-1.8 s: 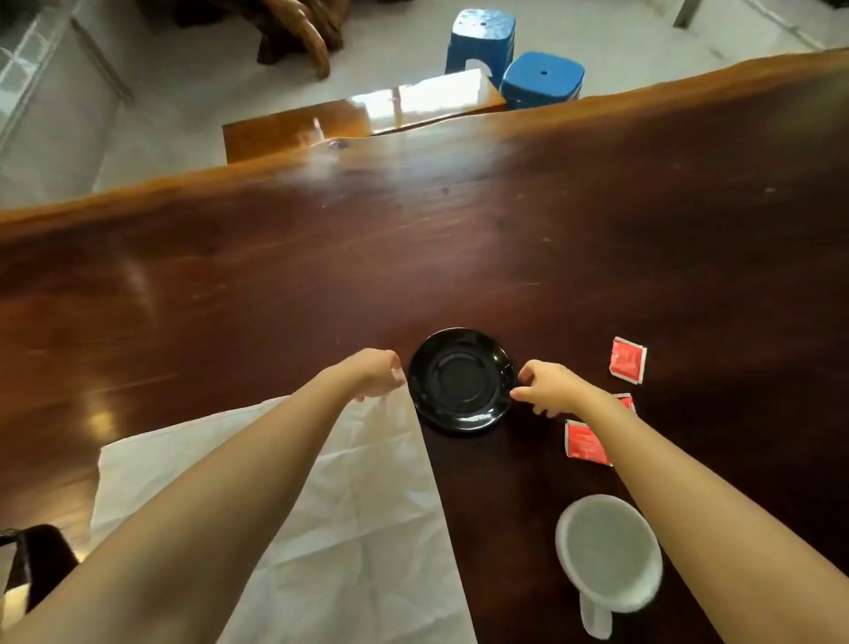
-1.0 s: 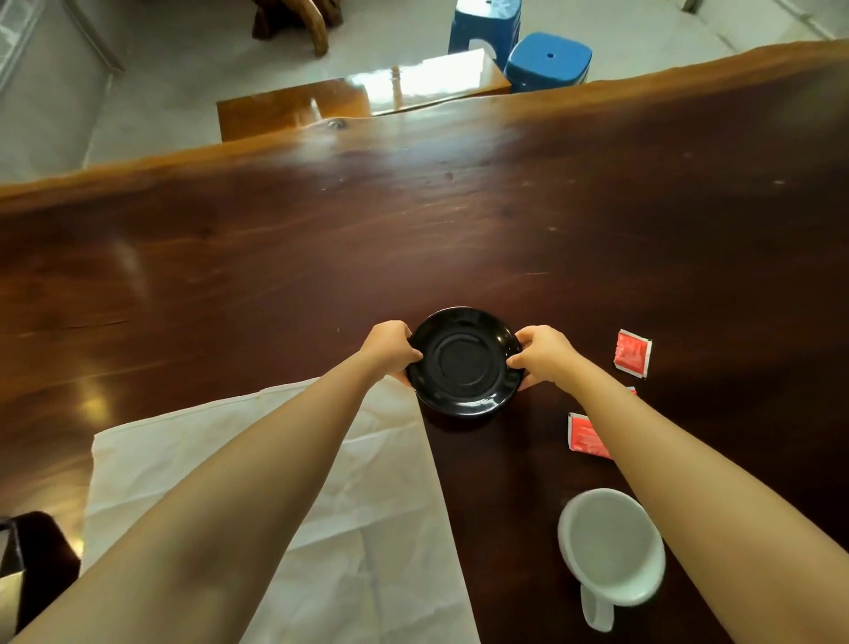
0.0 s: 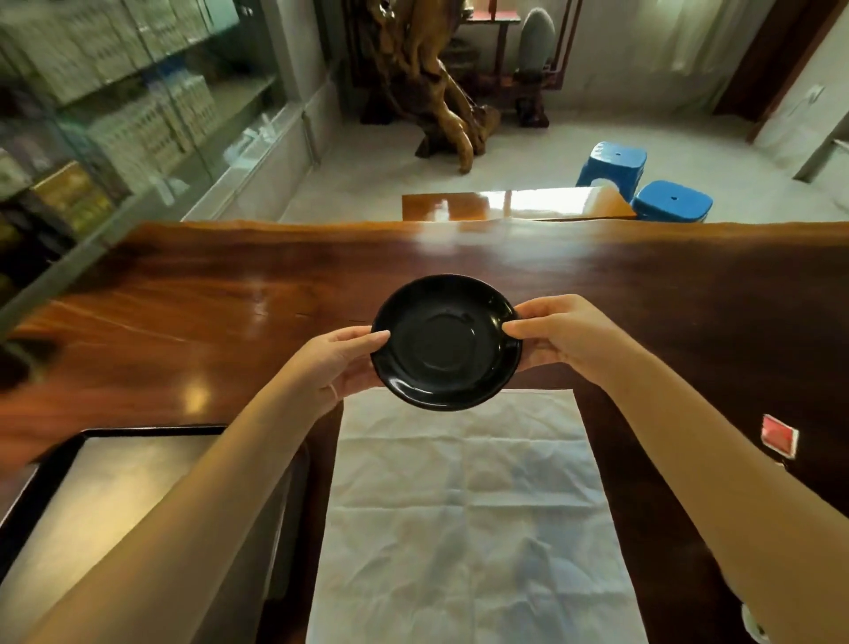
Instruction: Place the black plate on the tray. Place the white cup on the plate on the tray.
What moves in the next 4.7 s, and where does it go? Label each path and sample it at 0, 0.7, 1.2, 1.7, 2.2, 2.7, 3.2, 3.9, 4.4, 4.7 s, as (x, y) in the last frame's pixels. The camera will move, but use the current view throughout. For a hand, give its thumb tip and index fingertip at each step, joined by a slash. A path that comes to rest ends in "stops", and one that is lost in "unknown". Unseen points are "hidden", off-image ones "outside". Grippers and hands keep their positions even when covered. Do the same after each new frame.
black plate: (446, 343) (100, 479) (102, 497) (104, 498) (115, 509) stops
white cup: (753, 625) (753, 625) (753, 625) (753, 625) (753, 625) (753, 625) (753, 625) (753, 625) (762, 567) (767, 552)
left hand: (390, 338)/(396, 339) (43, 497)/(57, 482) (39, 515)/(59, 497) (48, 517)/(66, 498) (36, 488)/(47, 467) (236, 480)/(254, 466) (501, 578)/(503, 550) (710, 588)/(702, 547) (727, 580)/(752, 528) (740, 573)/(759, 516)
right hand: (505, 331)/(496, 326) (166, 456)/(160, 451) (169, 491)/(164, 486) (172, 490)/(168, 470) (174, 492)/(194, 463) (317, 505)/(339, 472) (585, 627)/(590, 579) outside (754, 619)/(738, 617) (768, 605)/(750, 614)

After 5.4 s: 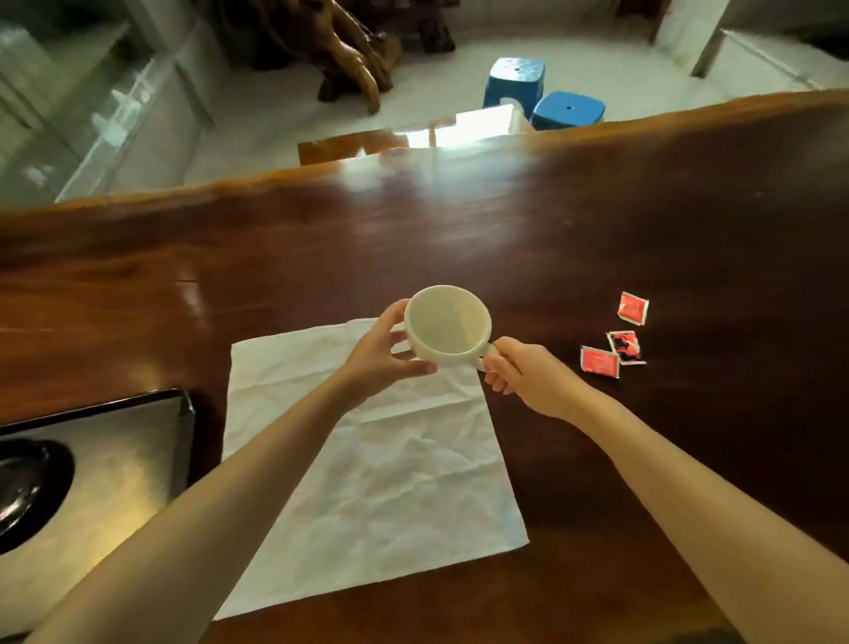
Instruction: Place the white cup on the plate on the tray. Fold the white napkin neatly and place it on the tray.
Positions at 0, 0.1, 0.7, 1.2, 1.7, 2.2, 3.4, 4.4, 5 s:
white cup: (447, 325) (397, 328) (61, 401) outside outside stops
white cloth napkin: (365, 445) (365, 445) (365, 445) (365, 445) (365, 445) (365, 445) (365, 445) (360, 427) (367, 421)
left hand: (440, 368)/(426, 306) (391, 374)/(373, 313) (42, 453)/outside outside outside outside (244, 411)/(256, 391) (333, 582)/(323, 521) (334, 435)/(313, 417)
right hand: (492, 355)/(489, 370) (444, 353)/(449, 369) (94, 418)/(108, 423) outside outside/(7, 494) outside/(7, 493) (336, 439)/(362, 412) (494, 509)/(474, 483) (387, 429)/(384, 400)

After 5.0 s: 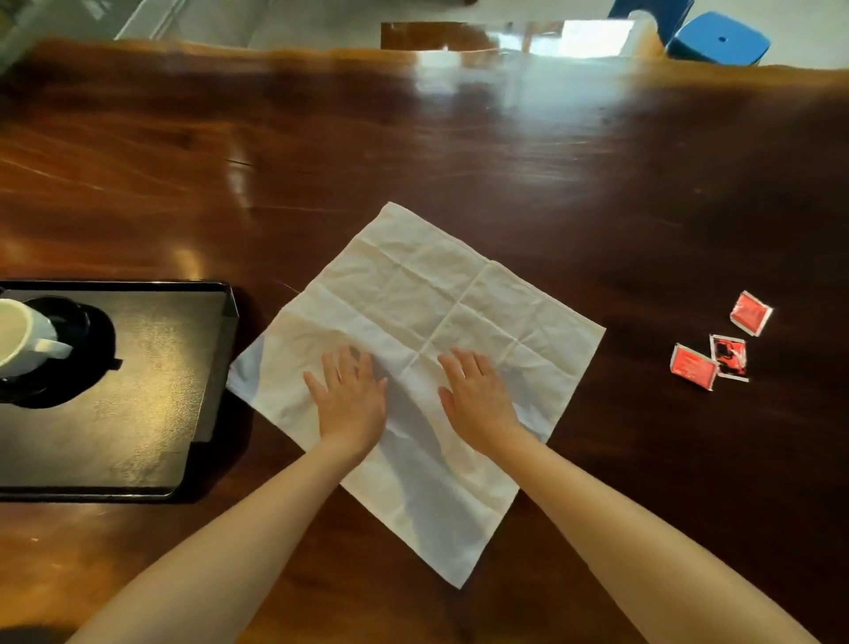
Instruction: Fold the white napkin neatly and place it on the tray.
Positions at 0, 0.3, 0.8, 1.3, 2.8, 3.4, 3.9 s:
white cloth napkin: (414, 365) (423, 362) (446, 329) (443, 322) (456, 295) (448, 281) (445, 289)
left hand: (382, 375)/(361, 349) (390, 379)/(366, 339) (402, 317)/(399, 281) (395, 373)/(382, 337) (345, 354)/(355, 319) (346, 221)/(351, 224) (334, 217)/(333, 218)
right hand: (441, 384)/(442, 351) (436, 357)/(429, 322) (550, 359)/(577, 330) (506, 359)/(517, 323) (546, 309)/(550, 326) (535, 205)/(533, 211) (550, 213)/(549, 209)

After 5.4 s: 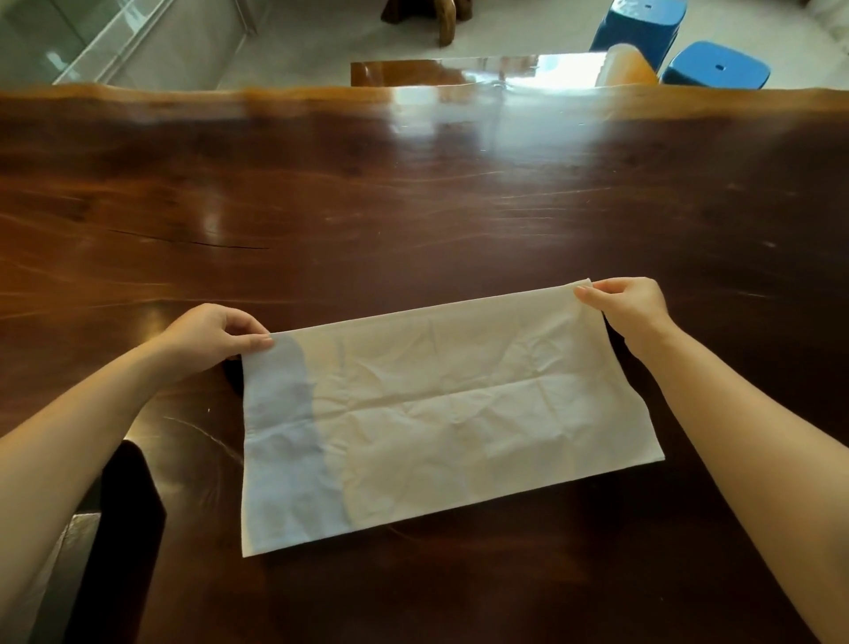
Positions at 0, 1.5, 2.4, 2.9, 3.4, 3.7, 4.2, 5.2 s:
white cloth napkin: (444, 409) (434, 395) (437, 400) (440, 403) (441, 407) (434, 414) (429, 387) (426, 369)
left hand: (279, 339)/(276, 345) (335, 374)/(296, 336) (326, 431)/(281, 384) (290, 508)/(308, 462) (290, 504)/(288, 497) (256, 516)/(265, 498) (226, 368)/(226, 375) (227, 337)/(208, 334)
right hand: (574, 290)/(576, 290) (553, 347)/(568, 308) (562, 419)/(582, 366) (592, 476)/(589, 434) (578, 494)/(620, 484) (643, 488)/(628, 490) (627, 333)/(618, 336) (582, 289)/(592, 276)

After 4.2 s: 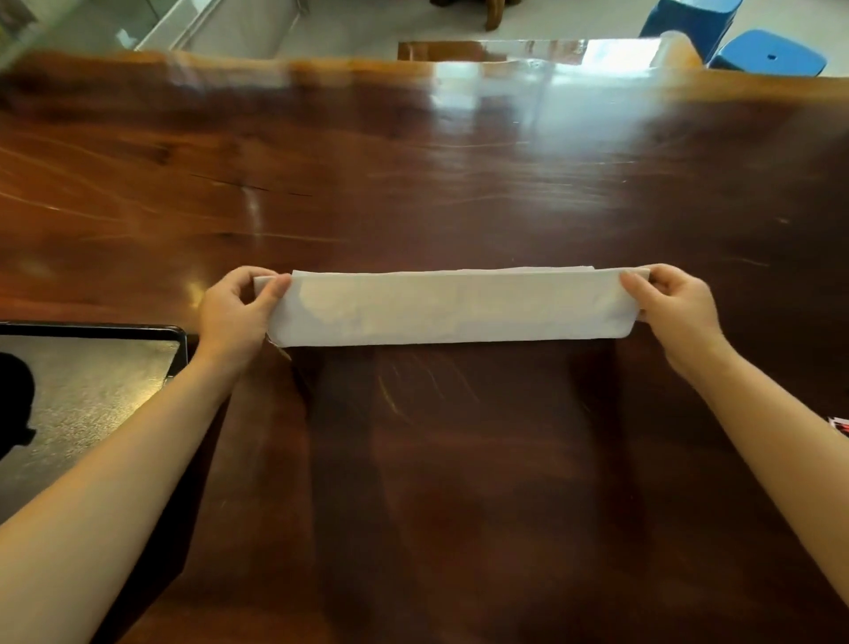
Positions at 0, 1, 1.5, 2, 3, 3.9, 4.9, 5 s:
white cloth napkin: (448, 307) (447, 301) (444, 304) (444, 306) (444, 303) (517, 183) outside outside
left hand: (287, 275)/(287, 281) (285, 260)/(269, 258) (373, 289)/(339, 258) (342, 291)/(310, 261) (359, 294)/(333, 263) outside outside outside
right hand: (625, 275)/(618, 280) (592, 242)/(602, 233) (461, 292)/(465, 256) (551, 285)/(562, 250) (563, 301)/(600, 273) (596, 23)/(597, 47) outside outside

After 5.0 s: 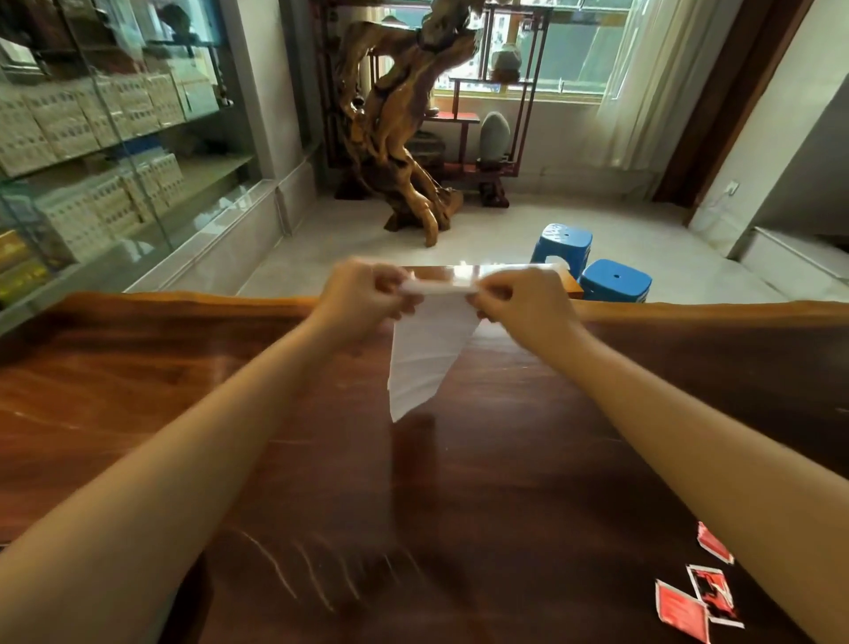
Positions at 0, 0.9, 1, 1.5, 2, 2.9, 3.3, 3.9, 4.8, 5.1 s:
white cloth napkin: (428, 339) (427, 639) (427, 633) (425, 549) (424, 545) (421, 550) stops
left hand: (417, 299)/(419, 292) outside outside (403, 483)/(406, 481) (393, 497)/(391, 475) (425, 565)/(391, 537) (389, 516)/(365, 488) (410, 545)/(400, 514) (438, 624)/(424, 577) (441, 632)/(424, 578)
right hand: (472, 290)/(471, 298) outside outside (447, 477)/(442, 471) (446, 467)/(443, 457) (423, 474)/(422, 448) (447, 534)/(452, 505) (421, 547)/(430, 511) (403, 505)/(382, 480) (405, 480)/(393, 458)

